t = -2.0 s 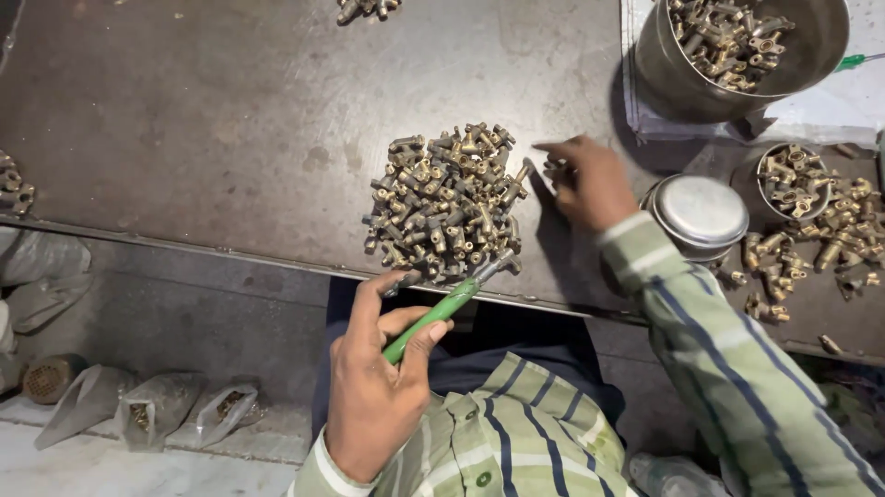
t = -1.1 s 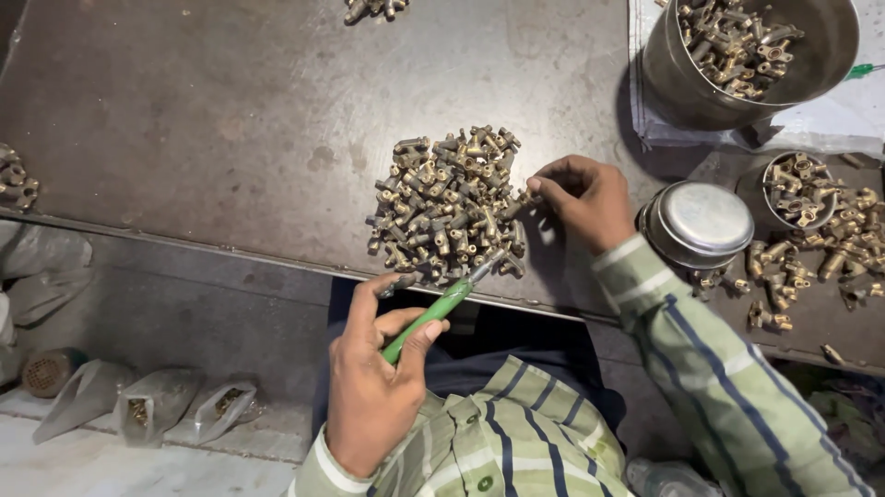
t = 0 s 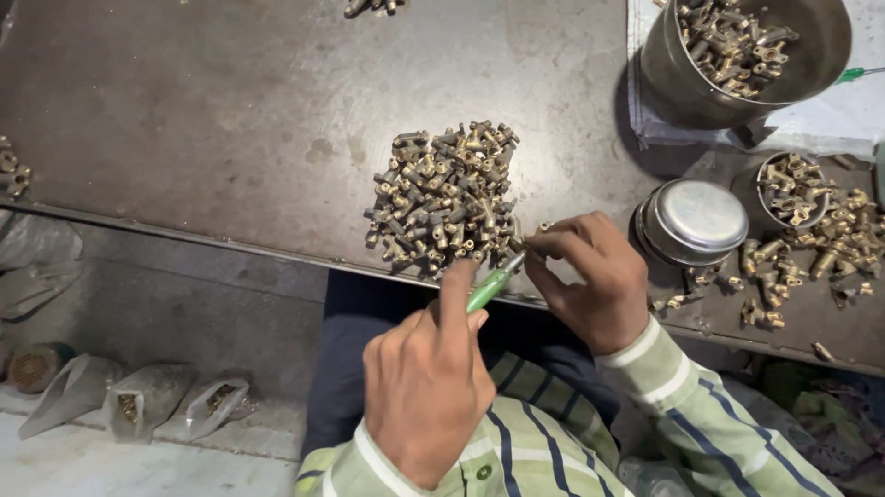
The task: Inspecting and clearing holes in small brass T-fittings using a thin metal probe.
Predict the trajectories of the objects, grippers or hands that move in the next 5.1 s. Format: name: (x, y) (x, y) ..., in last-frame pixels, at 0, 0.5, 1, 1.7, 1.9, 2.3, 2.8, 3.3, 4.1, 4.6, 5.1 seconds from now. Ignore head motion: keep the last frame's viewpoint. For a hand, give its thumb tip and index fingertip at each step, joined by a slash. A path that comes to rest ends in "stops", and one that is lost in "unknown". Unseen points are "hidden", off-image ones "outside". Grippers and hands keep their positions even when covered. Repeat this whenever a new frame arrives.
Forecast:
green-handled metal probe: (478, 297) (378, 339) (469, 312) (596, 371) (600, 376) (612, 366) (592, 343) (465, 306) (470, 313) (479, 316) (496, 316)
small brass T-fitting: (532, 237) (422, 283) (570, 234) hidden hidden hidden hidden (579, 231) (564, 256) (575, 259) (562, 251)
left hand: (472, 313)/(463, 260) (377, 350)/(353, 316) (455, 320)/(431, 272) (492, 320)/(487, 217) (485, 317)/(503, 222) (485, 327)/(499, 230) (516, 356)/(466, 244) (441, 311)/(412, 256) (456, 318)/(426, 255) (464, 316)/(437, 250) (481, 320)/(465, 276)
right hand: (532, 258)/(533, 237) (526, 263)/(524, 242) (560, 221)/(538, 210) (550, 314)/(518, 283) (552, 314)/(518, 285) (566, 306)/(530, 278) (566, 275)/(533, 256) (611, 215)/(580, 203) (591, 251)/(569, 220) (608, 238)/(578, 217) (584, 246)/(567, 223)

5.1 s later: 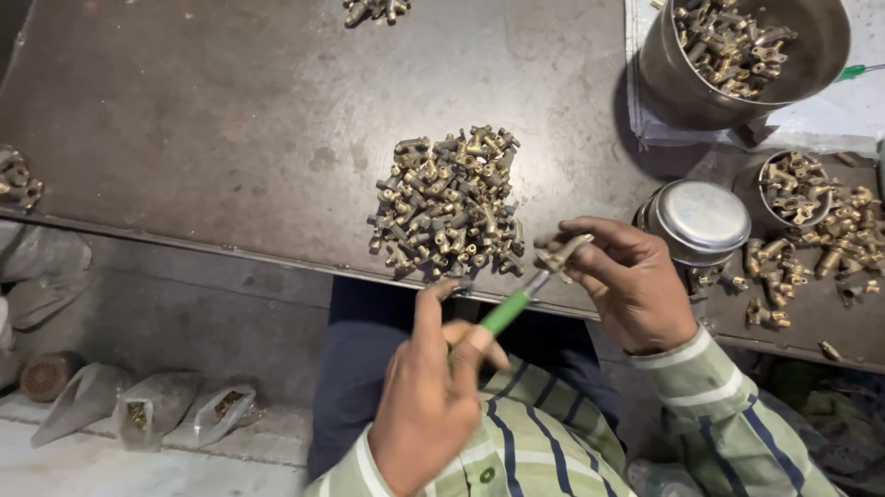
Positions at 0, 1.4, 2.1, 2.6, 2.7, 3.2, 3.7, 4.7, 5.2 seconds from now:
green-handled metal probe: (494, 322) (459, 317) (422, 308) (476, 301) (501, 281) (449, 333) (395, 339) (593, 352) (626, 379)
small brass T-fitting: hidden hidden (511, 243) (545, 247) (542, 250) (498, 270) (430, 288) hidden hidden
left hand: (478, 326)/(462, 282) (455, 321)/(424, 259) (421, 312)/(388, 265) (471, 321)/(466, 264) (468, 324)/(480, 265) (434, 348)/(417, 306) (396, 350)/(374, 316) (493, 344)/(468, 254) (503, 329)/(521, 250)
right hand: (581, 250)/(565, 227) (573, 259)/(558, 246) (529, 252)/(527, 236) (553, 272)/(556, 260) (547, 277)/(552, 264) (505, 305)/(510, 292) (484, 310)/(478, 276) (571, 304)/(549, 270) (597, 312)/(549, 291)

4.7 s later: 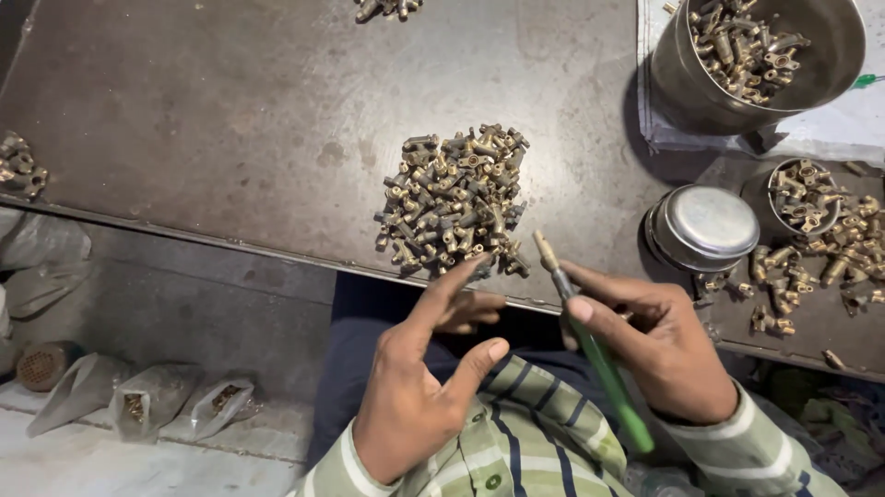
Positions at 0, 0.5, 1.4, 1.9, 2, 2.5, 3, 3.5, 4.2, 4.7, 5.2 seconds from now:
green-handled metal probe: (599, 356) (632, 384) (495, 288) (508, 290) (483, 315) (469, 319) (487, 314) (492, 321) (468, 319) (481, 288) (442, 302)
small brass T-fitting: hidden hidden hidden (568, 255) (578, 264) (562, 263) (573, 251) (593, 234) (561, 264) hidden hidden
left hand: (500, 346)/(477, 255) (512, 331)/(533, 252) (481, 315)/(453, 266) (458, 327)/(468, 278) (452, 323)/(446, 272) (453, 318)/(429, 265) (483, 325)/(462, 275) (485, 327)/(468, 281) (460, 323)/(444, 273) (470, 299)/(463, 239) (439, 308)/(420, 256)
right hand: (578, 307)/(555, 272) (605, 316)/(556, 293) (557, 253)/(532, 253) (606, 239)/(569, 224) (602, 260)/(566, 226) (592, 262)/(573, 228) (599, 254)/(582, 238) (615, 235)/(594, 229) (573, 270)/(560, 259) (583, 247)/(576, 237) (540, 266)/(534, 247)

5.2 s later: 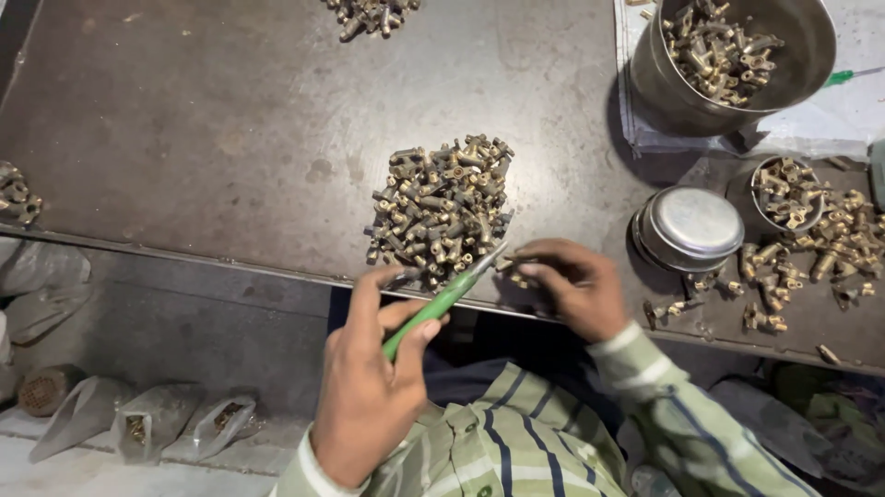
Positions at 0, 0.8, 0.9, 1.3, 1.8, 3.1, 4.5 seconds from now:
green-handled metal probe: (433, 309) (457, 345) (447, 355) (441, 346) (517, 339) (539, 320) (478, 323)
small brass T-fitting: (520, 272) (522, 311) (520, 306) (496, 296) hidden hidden (558, 264)
left hand: (430, 316)/(409, 265) (451, 355)/(447, 294) (440, 364)/(425, 316) (433, 349)/(415, 308) (490, 349)/(461, 283) (521, 359)/(473, 269) (451, 330)/(438, 287)
right hand: (533, 270)/(527, 250) (525, 299)/(500, 287) (530, 281)/(502, 276) (506, 281)/(500, 263) (539, 302)/(511, 292) (545, 274)/(522, 266) (576, 263)/(558, 253)

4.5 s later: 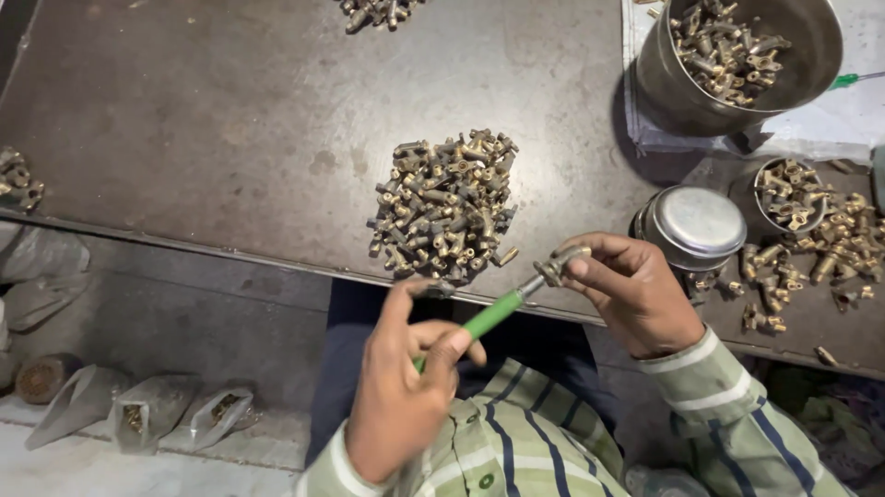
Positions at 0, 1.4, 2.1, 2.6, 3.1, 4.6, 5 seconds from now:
green-handled metal probe: (481, 323) (462, 325) (430, 315) (421, 321) (477, 306) (451, 350) (456, 354)
small brass T-fitting: (560, 265) (546, 281) hidden hidden hidden hidden hidden
small brass T-fitting: hidden hidden hidden (526, 234) (534, 258) (517, 308) (577, 263)
left hand: (455, 330)/(442, 286) (448, 331)/(432, 287) (421, 324)/(391, 276) (416, 328)/(386, 285) (468, 329)/(459, 277) (444, 360)/(432, 320) (457, 360)/(430, 305)
right hand: (578, 264)/(561, 254) (569, 268)/(550, 264) (672, 140)/(664, 126) (538, 244)/(539, 234) (535, 287)/(539, 271) (539, 295)/(529, 277) (602, 250)/(579, 239)

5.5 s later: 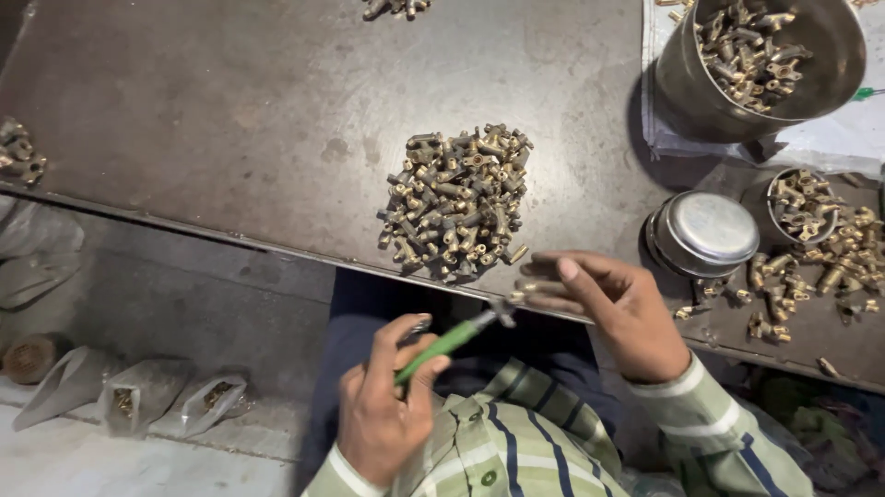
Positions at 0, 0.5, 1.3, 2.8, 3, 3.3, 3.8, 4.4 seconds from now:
green-handled metal probe: (442, 347) (455, 347) (465, 353) (481, 320) (481, 321) (480, 330) (475, 345) (473, 322)
small brass T-fitting: (507, 306) (524, 317) (528, 310) hidden hidden hidden hidden (519, 289)
left hand: (432, 355)/(418, 309) (449, 357)/(440, 318) (456, 357)/(441, 312) (478, 330)/(461, 279) (477, 335)/(466, 282) (467, 337)/(453, 284) (463, 348)/(450, 294) (454, 343)/(452, 286)
right hand: (561, 272)/(534, 264) (536, 326)/(522, 303) (540, 311)/(527, 282) (572, 261)/(558, 268) (566, 262)/(557, 277) (544, 268)/(551, 287) (548, 296)/(544, 300) (546, 272)/(522, 270)

